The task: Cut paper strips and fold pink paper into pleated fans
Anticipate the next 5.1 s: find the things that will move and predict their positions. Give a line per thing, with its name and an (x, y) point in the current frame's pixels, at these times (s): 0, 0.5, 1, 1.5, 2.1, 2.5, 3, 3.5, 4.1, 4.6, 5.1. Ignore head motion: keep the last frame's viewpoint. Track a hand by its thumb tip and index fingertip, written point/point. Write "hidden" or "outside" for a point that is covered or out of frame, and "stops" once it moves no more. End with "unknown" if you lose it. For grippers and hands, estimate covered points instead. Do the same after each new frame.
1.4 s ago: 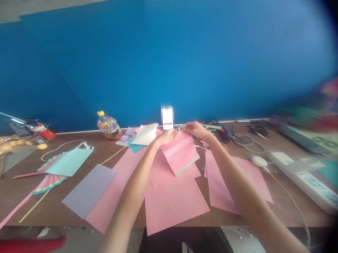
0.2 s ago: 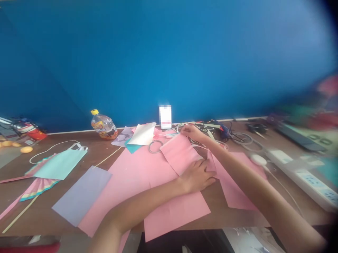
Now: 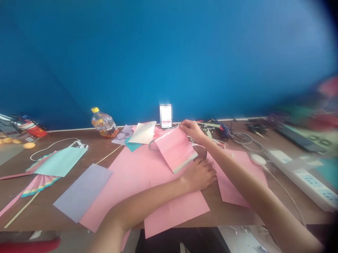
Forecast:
pink paper with green-striped edge: (176, 150) (194, 124) (183, 142) (184, 155) (190, 155) (186, 160) stops
left hand: (217, 177)/(213, 173) (214, 176)/(220, 172) (167, 133)/(170, 137) (164, 134)/(170, 141) (175, 139)/(173, 143) (174, 138)/(174, 142) (172, 137)/(173, 144) (177, 140)/(178, 141) (175, 139)/(176, 140) (175, 138)/(176, 141) (176, 139)/(176, 143)
right hand: (181, 126)/(181, 128) (205, 117)/(205, 118) (190, 130)/(191, 131) unknown

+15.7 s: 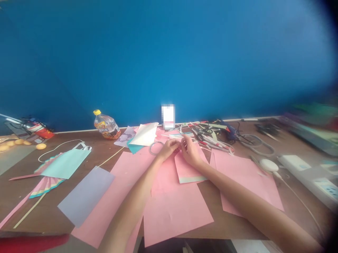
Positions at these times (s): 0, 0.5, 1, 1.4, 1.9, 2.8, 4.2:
right hand: (183, 144)/(181, 137) (183, 145)/(181, 137) (182, 144)/(181, 137) (183, 145)/(180, 137) (182, 145)/(179, 137) (183, 145)/(180, 139) (182, 146)/(179, 143)

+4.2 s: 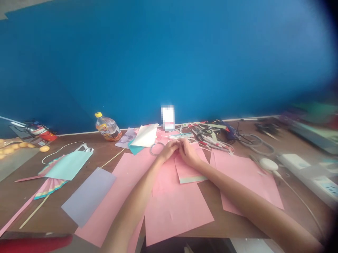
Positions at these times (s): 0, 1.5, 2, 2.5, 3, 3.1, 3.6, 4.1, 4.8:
right hand: (182, 146)/(178, 143) (182, 145)/(179, 140) (182, 146)/(178, 139) (182, 147)/(179, 139) (182, 146)/(180, 139) (182, 146)/(181, 139) (183, 147)/(181, 147) (183, 148)/(181, 149) (185, 148)/(185, 149)

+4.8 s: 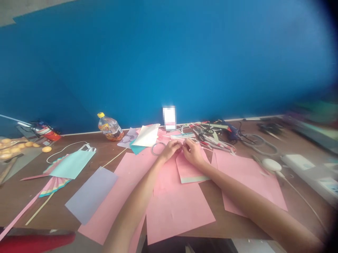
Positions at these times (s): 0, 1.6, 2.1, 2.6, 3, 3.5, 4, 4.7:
pink paper with green-striped edge: (191, 167) (192, 161) (191, 155) (193, 158) (192, 157) (196, 162) (200, 176) (198, 176)
left hand: (181, 145)/(181, 148) (175, 141)/(174, 144) (171, 139)/(174, 138) (177, 145)/(177, 148) (173, 140)/(175, 139) (167, 133)/(175, 140) (178, 139)/(180, 143) (191, 161)/(187, 154)
right hand: (186, 147)/(186, 149) (193, 139)/(195, 138) (222, 125)/(228, 125) (234, 120)/(235, 121) (202, 126)/(196, 130) (202, 148)/(197, 144) (199, 153)/(203, 154) (192, 146)/(192, 146)

